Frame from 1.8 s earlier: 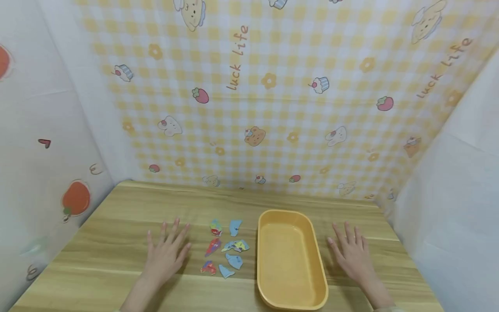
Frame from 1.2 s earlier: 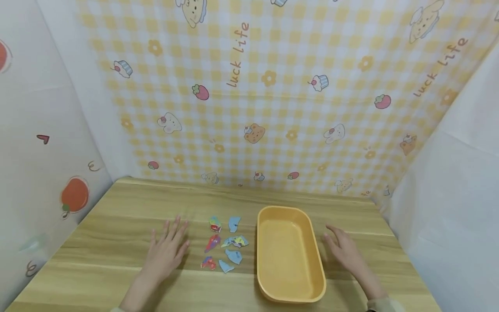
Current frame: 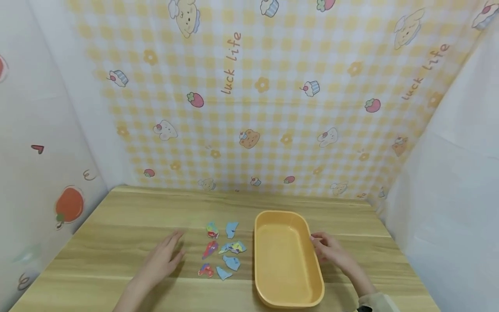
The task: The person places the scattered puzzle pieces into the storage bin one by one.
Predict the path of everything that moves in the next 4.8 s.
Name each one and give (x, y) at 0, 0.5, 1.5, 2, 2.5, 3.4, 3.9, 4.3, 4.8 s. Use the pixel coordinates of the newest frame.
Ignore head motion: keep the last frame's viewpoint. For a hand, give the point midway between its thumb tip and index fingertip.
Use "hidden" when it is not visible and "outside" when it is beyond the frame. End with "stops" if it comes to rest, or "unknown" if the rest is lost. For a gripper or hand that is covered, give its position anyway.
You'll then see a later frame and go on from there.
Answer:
left hand: (179, 244) (182, 244) (193, 233) (199, 230) (210, 228) (223, 229) (228, 232) stops
right hand: (309, 238) (307, 243) (303, 246) stops

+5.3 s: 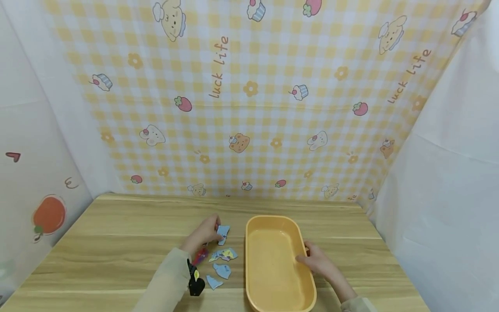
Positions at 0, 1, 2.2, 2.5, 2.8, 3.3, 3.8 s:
light blue puzzle piece: (223, 233) (226, 231) (232, 225) (233, 224) (236, 222) (241, 220) (248, 219)
left hand: (218, 235) (219, 229) (226, 222) (227, 221) (230, 219) (234, 216) (242, 217)

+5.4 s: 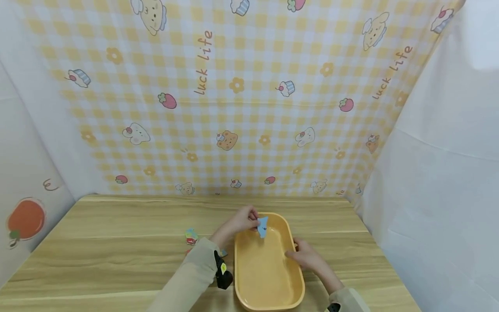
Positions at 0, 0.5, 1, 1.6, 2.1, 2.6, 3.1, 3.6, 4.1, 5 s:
light blue puzzle piece: (262, 226) (267, 230) (269, 235) (271, 237) stops
left hand: (257, 223) (261, 227) (263, 230) (264, 233) (265, 233) (261, 234) (262, 234) (262, 230) (257, 224) (232, 215)

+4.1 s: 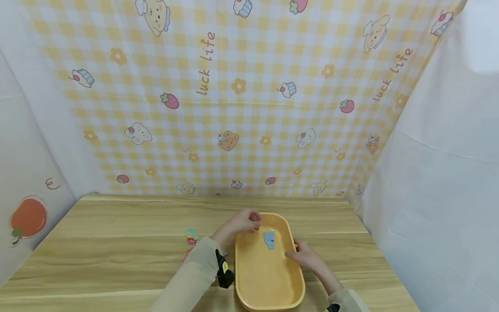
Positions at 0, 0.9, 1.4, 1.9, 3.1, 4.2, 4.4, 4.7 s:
left hand: (258, 224) (233, 215) (217, 217) (204, 219) (187, 232) stops

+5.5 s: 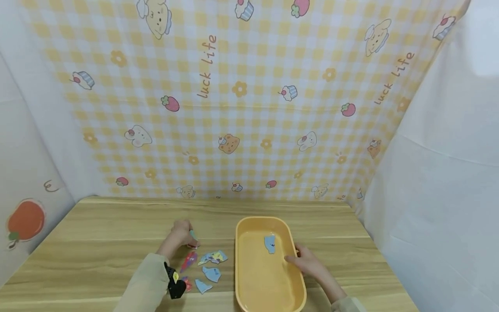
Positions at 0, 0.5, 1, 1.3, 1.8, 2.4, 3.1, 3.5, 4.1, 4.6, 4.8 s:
green and red puzzle piece: (192, 239) (191, 239) (193, 234) (195, 233) (203, 229) (221, 220) (238, 219) (248, 223) (256, 233) (257, 237) (257, 238)
left hand: (190, 241) (189, 239) (190, 232) (192, 229) (200, 225) (219, 216) (237, 215) (247, 218) (255, 228) (256, 232) (257, 233)

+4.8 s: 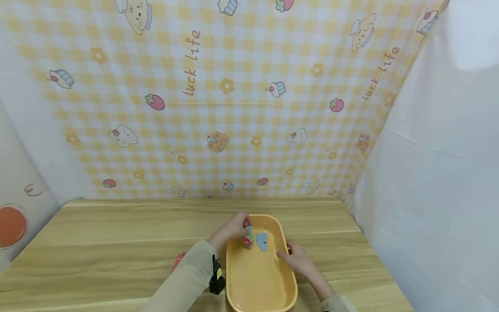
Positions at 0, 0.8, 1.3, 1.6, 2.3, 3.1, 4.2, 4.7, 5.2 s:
left hand: (248, 232) (246, 237) (244, 240) (244, 240) (249, 239) (223, 223) (206, 252) (206, 260) (206, 260)

